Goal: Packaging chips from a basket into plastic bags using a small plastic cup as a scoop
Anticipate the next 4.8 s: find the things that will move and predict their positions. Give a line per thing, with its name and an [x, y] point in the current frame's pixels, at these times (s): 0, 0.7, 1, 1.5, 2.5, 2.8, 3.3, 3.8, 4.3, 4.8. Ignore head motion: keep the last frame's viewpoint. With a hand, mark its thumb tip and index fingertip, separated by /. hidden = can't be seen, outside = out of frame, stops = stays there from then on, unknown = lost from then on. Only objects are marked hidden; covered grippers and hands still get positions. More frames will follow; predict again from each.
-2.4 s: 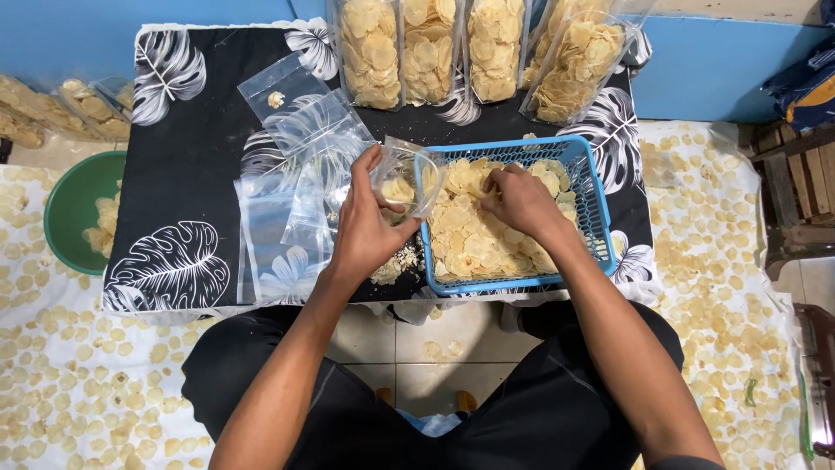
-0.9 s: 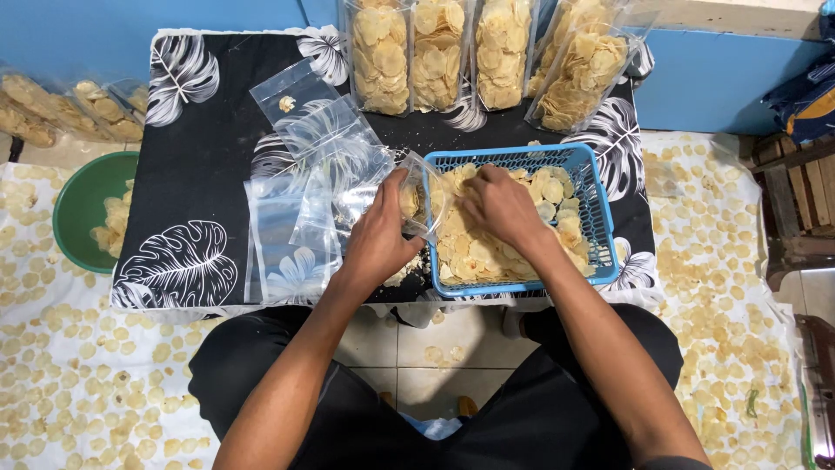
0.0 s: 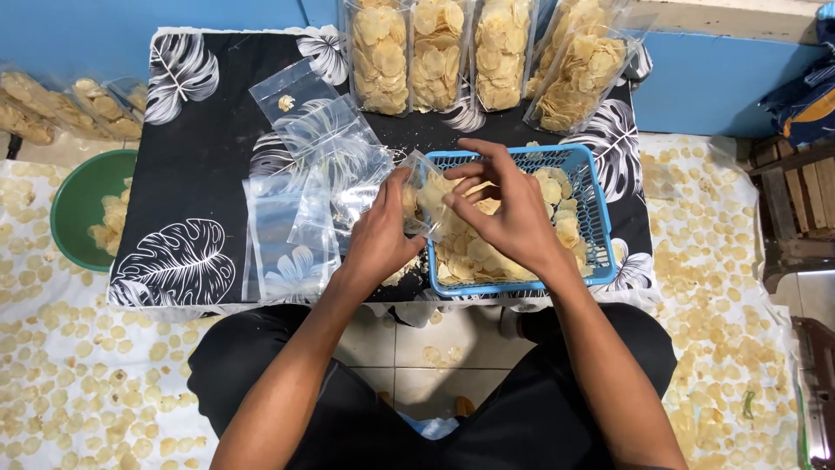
small bunch of pale yellow chips: hidden hidden hidden hidden hidden [470, 200] [477, 158] [437, 166] [438, 175] hidden
right hand: [455, 201]/[462, 141] [483, 211]/[474, 198] [483, 210]/[474, 200] [501, 189]/[501, 180] [469, 223]/[464, 211] [478, 207]/[479, 195] [481, 162]/[489, 151] [449, 177]/[451, 166] [448, 171]/[441, 151] [480, 160]/[471, 146]

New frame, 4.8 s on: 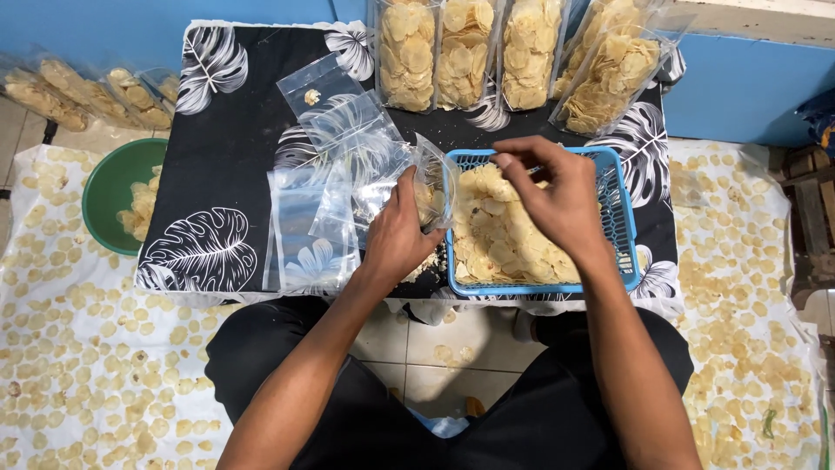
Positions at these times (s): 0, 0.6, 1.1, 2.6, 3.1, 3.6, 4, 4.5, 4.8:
clear plastic bag partly filled with chips: [432, 187] [419, 184] [427, 185] [434, 188] [405, 178] [418, 181] [425, 182] [428, 189] [433, 191]
small bunch of pale yellow chips: hidden hidden hidden hidden hidden hidden hidden [537, 182] [475, 162]
left hand: [436, 225]/[412, 165] [421, 222]/[401, 175] [423, 226]/[408, 176] [427, 229]/[413, 179] [423, 204]/[388, 172] [423, 218]/[400, 174] [426, 223]/[406, 174] [425, 229]/[411, 180] [433, 231]/[420, 183]
right hand: [504, 159]/[496, 145] [512, 237]/[525, 216] [520, 205]/[517, 199] [478, 171]/[474, 149] [560, 161]/[563, 148] [588, 191]/[586, 179] [551, 196]/[549, 192] [539, 180]/[541, 167] [497, 151]/[506, 143]

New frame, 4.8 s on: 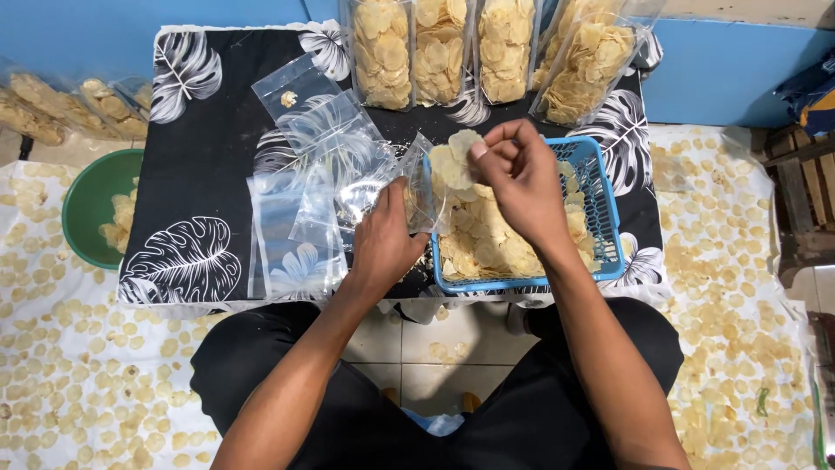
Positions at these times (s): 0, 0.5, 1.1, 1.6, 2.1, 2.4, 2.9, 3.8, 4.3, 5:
clear plastic bag partly filled with chips: [417, 191] [420, 189] [419, 188] [415, 187] [416, 186] [417, 186] [418, 189] [396, 174] [410, 183] [414, 185]
small bunch of pale yellow chips: [457, 159] [444, 176] [447, 174] hidden hidden hidden hidden hidden hidden hidden
left hand: [419, 230]/[403, 182] [418, 229]/[402, 182] [413, 229]/[401, 177] [411, 229]/[399, 176] [411, 229]/[398, 176] [414, 230]/[401, 178] [413, 233]/[402, 179] [410, 196]/[371, 157] [417, 221]/[391, 176] [416, 225]/[396, 178]
right hand: [478, 147]/[486, 139] [469, 162]/[476, 157] [462, 163]/[472, 157] [498, 159]/[497, 137] [540, 206]/[541, 202] [529, 216]/[533, 208] [517, 184]/[514, 168] [518, 152]/[514, 134] [506, 201]/[500, 180] [490, 198]/[486, 185]

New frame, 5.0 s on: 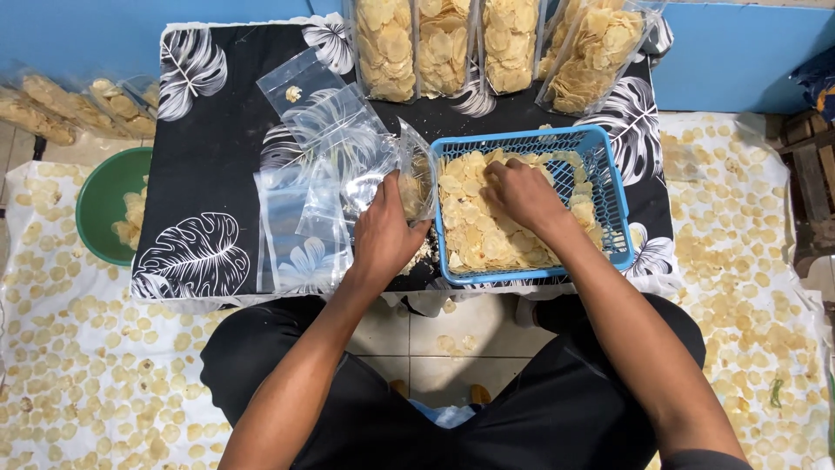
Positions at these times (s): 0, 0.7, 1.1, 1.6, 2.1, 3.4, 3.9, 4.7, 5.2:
clear plastic bag partly filled with chips: [414, 178] [417, 179] [416, 180] [401, 178] [416, 181] [416, 184] [426, 197] [409, 200] [398, 193]
left hand: [417, 219]/[395, 171] [423, 224]/[402, 175] [419, 224]/[400, 176] [415, 215]/[389, 181] [416, 223]/[398, 180] [421, 222]/[398, 179] [442, 235]/[404, 155] [424, 237]/[391, 167] [415, 219]/[387, 170]
right hand: [493, 189]/[489, 176] [476, 157]/[472, 140] [456, 160]/[449, 128] [539, 168]/[540, 154] [504, 184]/[502, 179] [483, 162]/[479, 135] [458, 203]/[441, 165] [515, 178]/[513, 158] [532, 187]/[537, 168]

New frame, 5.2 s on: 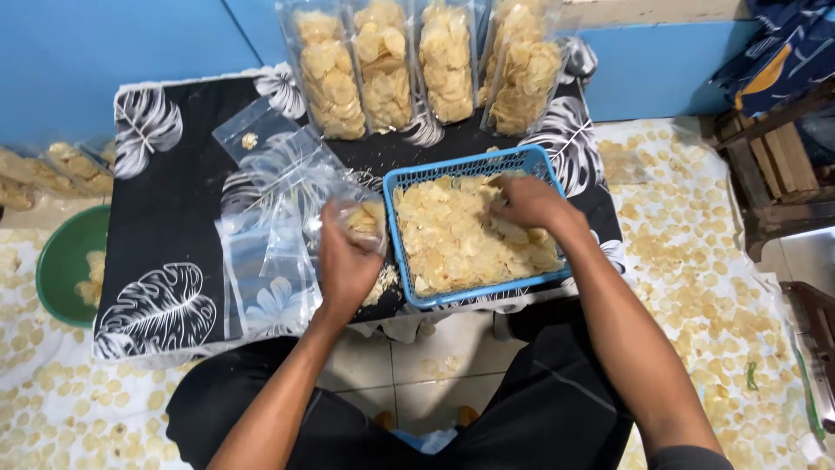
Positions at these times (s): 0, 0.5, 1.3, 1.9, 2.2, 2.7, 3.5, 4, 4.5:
clear plastic bag partly filled with chips: [361, 222] [364, 220] [378, 223] [384, 225] [365, 219] [379, 219] stops
left hand: [380, 246]/[349, 201] [385, 246]/[344, 202] [392, 257]/[358, 198] [393, 259]/[359, 197] [381, 232]/[332, 191] [390, 251]/[356, 194] [386, 252]/[357, 195] [387, 253]/[358, 197] [385, 253]/[360, 203]
right hand: [491, 207]/[495, 189] [497, 200]/[499, 187] [490, 189]/[491, 186] [437, 185]/[428, 171] [503, 173]/[507, 160] [544, 235]/[521, 195] [483, 270]/[503, 230] [470, 216]/[468, 189] [494, 204]/[486, 191]

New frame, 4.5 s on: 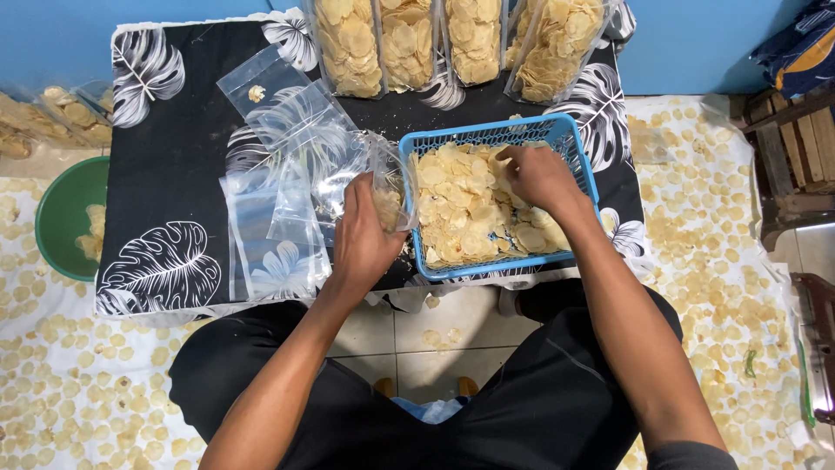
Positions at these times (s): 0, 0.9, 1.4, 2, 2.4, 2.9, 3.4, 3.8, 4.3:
left hand: [394, 222]/[369, 168] [390, 231]/[379, 173] [394, 233]/[380, 175] [401, 230]/[385, 174] [401, 227]/[385, 176] [397, 218]/[375, 173] [417, 240]/[377, 151] [396, 227]/[366, 156] [394, 228]/[367, 167]
right hand: [511, 173]/[503, 159] [482, 199]/[483, 184] [485, 193]/[487, 181] [440, 171]/[442, 155] [437, 184]/[417, 143] [475, 156]/[469, 137] [433, 200]/[414, 171] [478, 173]/[476, 159] [497, 174]/[486, 171]

